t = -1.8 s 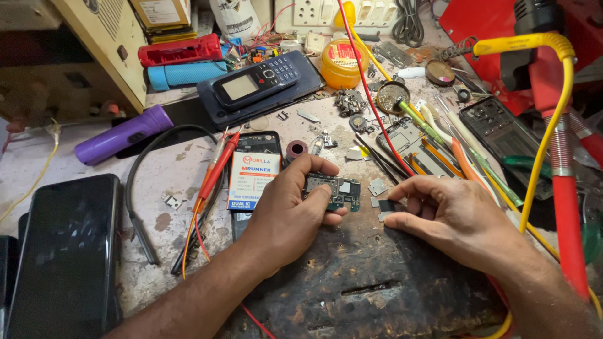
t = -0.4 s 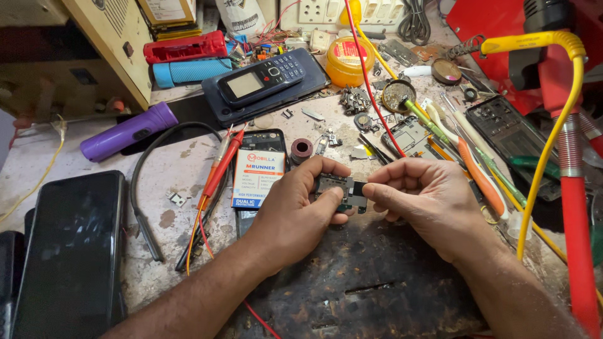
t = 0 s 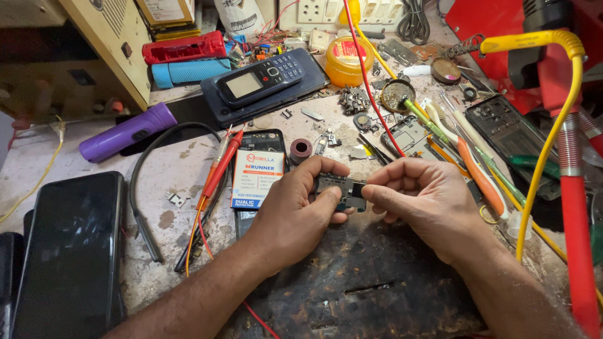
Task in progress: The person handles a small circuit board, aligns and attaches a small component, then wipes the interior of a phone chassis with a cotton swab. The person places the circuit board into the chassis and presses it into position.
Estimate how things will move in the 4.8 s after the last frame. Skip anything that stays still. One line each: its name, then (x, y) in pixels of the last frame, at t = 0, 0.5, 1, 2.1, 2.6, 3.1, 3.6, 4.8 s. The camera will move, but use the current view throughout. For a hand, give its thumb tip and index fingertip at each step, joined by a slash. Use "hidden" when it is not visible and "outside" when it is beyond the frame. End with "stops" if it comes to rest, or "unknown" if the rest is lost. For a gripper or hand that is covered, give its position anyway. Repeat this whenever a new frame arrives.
small green circuit board: (339, 193) (343, 193) (347, 212) (342, 194) (341, 194) (341, 194) (338, 190) (342, 193)
metal shield with black patch: (357, 189) (374, 173) (365, 186) (357, 194) (356, 195) (356, 196) (366, 186) (358, 187)
left hand: (338, 189)/(347, 175) (339, 193)/(347, 177) (354, 196)/(352, 200) (340, 191)/(350, 175) (339, 192)/(350, 176) (340, 192)/(349, 178) (339, 187)/(348, 170) (348, 199)/(353, 177)
right hand: (370, 192)/(370, 186) (392, 177)/(379, 150) (388, 169)/(369, 155) (372, 191)/(368, 177) (370, 191)/(366, 178) (370, 191)/(365, 179) (379, 179)/(372, 153) (373, 187)/(369, 176)

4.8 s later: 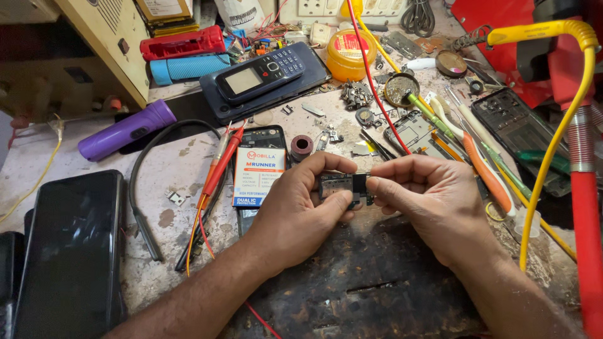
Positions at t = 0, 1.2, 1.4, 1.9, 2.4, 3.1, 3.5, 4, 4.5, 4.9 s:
small green circuit board: (343, 189) (339, 187) (339, 188) (340, 186) (342, 192) (343, 193) (342, 196) (344, 195) (340, 181) (341, 177)
metal shield with black patch: (359, 184) (357, 183) (359, 185) (357, 182) (358, 187) (359, 178) (359, 181) (358, 178) (357, 174) (357, 172)
left hand: (349, 196)/(354, 173) (350, 198)/(350, 171) (352, 197)/(355, 172) (350, 195)/(352, 169) (350, 175)/(349, 186) (348, 174)/(351, 181) (347, 172)/(347, 185) (343, 169)/(350, 180) (355, 192)/(355, 171) (358, 184)/(357, 172)
right hand: (374, 184)/(370, 172) (375, 188)/(362, 173) (382, 177)/(365, 175) (376, 185)/(362, 172) (376, 181)/(360, 177) (369, 190)/(361, 177) (364, 197)/(359, 180) (376, 181)/(362, 169) (379, 182)/(367, 165) (376, 181)/(367, 165)

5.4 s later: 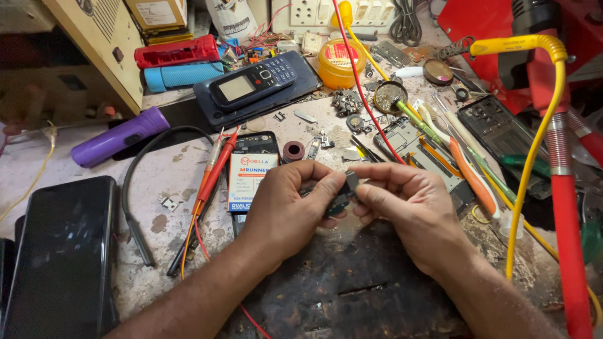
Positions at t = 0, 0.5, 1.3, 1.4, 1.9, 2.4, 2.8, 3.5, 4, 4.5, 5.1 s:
small green circuit board: (334, 198) (331, 184) (343, 188) (342, 185) (349, 178) (355, 184) (355, 197) (359, 213) (350, 207) (359, 200) (345, 198)
metal shield with black patch: (349, 183) (347, 177) (356, 182) (356, 179) hidden hidden hidden (373, 209) (367, 209) hidden hidden
left hand: (342, 175)/(344, 186) (345, 196)/(337, 162) (352, 202)/(342, 166) (350, 199)/(342, 172) (336, 191)/(344, 167) (347, 212)/(344, 163) (341, 226)/(341, 181) (347, 186)/(349, 209) (367, 225)/(359, 193) (355, 206)/(346, 168) (348, 203)/(335, 166)
right hand: (363, 189)/(353, 172) (363, 183)/(355, 166) (378, 167)/(365, 163) (419, 149)/(414, 140) (390, 167)/(376, 158) (382, 190)/(384, 168) (391, 204)/(382, 180) (386, 199)/(382, 215) (385, 203)/(376, 210) (384, 198)/(377, 203) (379, 213)/(386, 200)

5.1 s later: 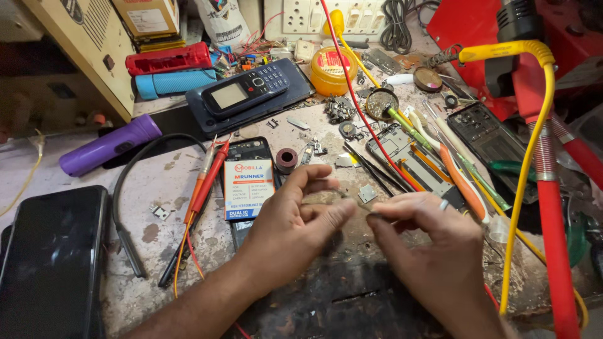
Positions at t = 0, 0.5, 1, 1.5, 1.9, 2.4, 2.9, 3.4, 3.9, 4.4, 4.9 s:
small green circuit board: (340, 204) (330, 203) (330, 201) (326, 190) (317, 181) (318, 182) (319, 184) (320, 186) (315, 183) (316, 183) (319, 190)
small silver metal shield: (343, 161) (343, 161) (344, 161) (360, 162) (350, 178) (345, 182) (346, 176) (346, 178) (328, 185) (338, 189) (333, 192)
left hand: (343, 209)/(330, 172) (322, 199)/(325, 165) (322, 214)/(324, 165) (322, 207)/(324, 172) (322, 196)/(322, 155) (318, 195)/(323, 162) (316, 195)/(322, 166) (319, 194)/(329, 167) (316, 191)/(321, 167) (315, 191)/(321, 164) (324, 201)/(324, 174)
right hand: (374, 220)/(380, 206) (356, 160)/(350, 149) (346, 168)/(346, 156) (371, 167)/(359, 158) (366, 175)/(358, 172) (363, 176)/(352, 169) (362, 175)/(354, 168) (356, 177)/(351, 166) (345, 197)/(337, 184) (354, 191)/(348, 179) (349, 191)/(356, 184)

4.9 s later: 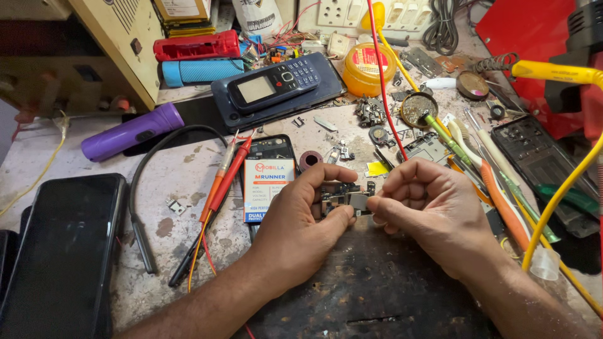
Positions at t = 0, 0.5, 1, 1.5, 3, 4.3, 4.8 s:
left hand: (349, 212)/(351, 182) (345, 203)/(357, 181) (356, 211)/(356, 188) (351, 206)/(353, 185) (358, 208)/(350, 182) (352, 198)/(354, 185) (352, 194)/(346, 180)
right hand: (376, 202)/(384, 194) (376, 204)/(389, 189) (376, 207)/(388, 188) (380, 198)/(374, 183) (376, 200)/(361, 180) (367, 212)/(355, 182) (430, 153)/(426, 139)

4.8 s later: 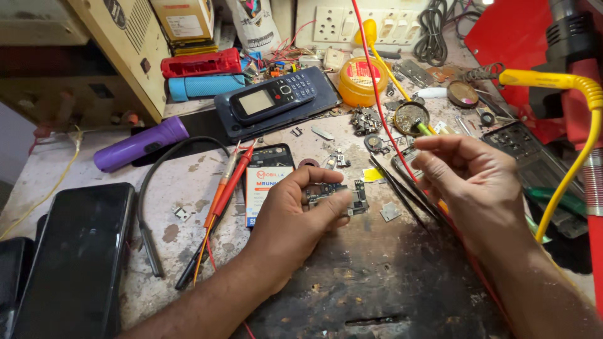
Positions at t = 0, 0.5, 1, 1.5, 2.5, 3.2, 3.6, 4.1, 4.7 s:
metal shield with yellow sticker: (372, 174) (372, 174) (372, 174) (372, 178) (393, 168) (382, 183) (363, 197) (354, 197) (353, 197)
left hand: (347, 199)/(341, 186) (344, 198)/(342, 186) (339, 195)/(344, 185) (327, 201)/(341, 175) (344, 203)/(345, 180) (334, 202)/(341, 175) (331, 192)/(342, 170) (337, 206)/(350, 172) (350, 209)/(349, 177)
right hand: (420, 159)/(416, 146) (389, 224)/(385, 204) (386, 189)/(378, 175) (373, 187)/(379, 178) (399, 169)/(393, 158) (400, 182)/(395, 173) (377, 203)/(374, 178) (376, 197)/(371, 184) (375, 195)/(370, 185)

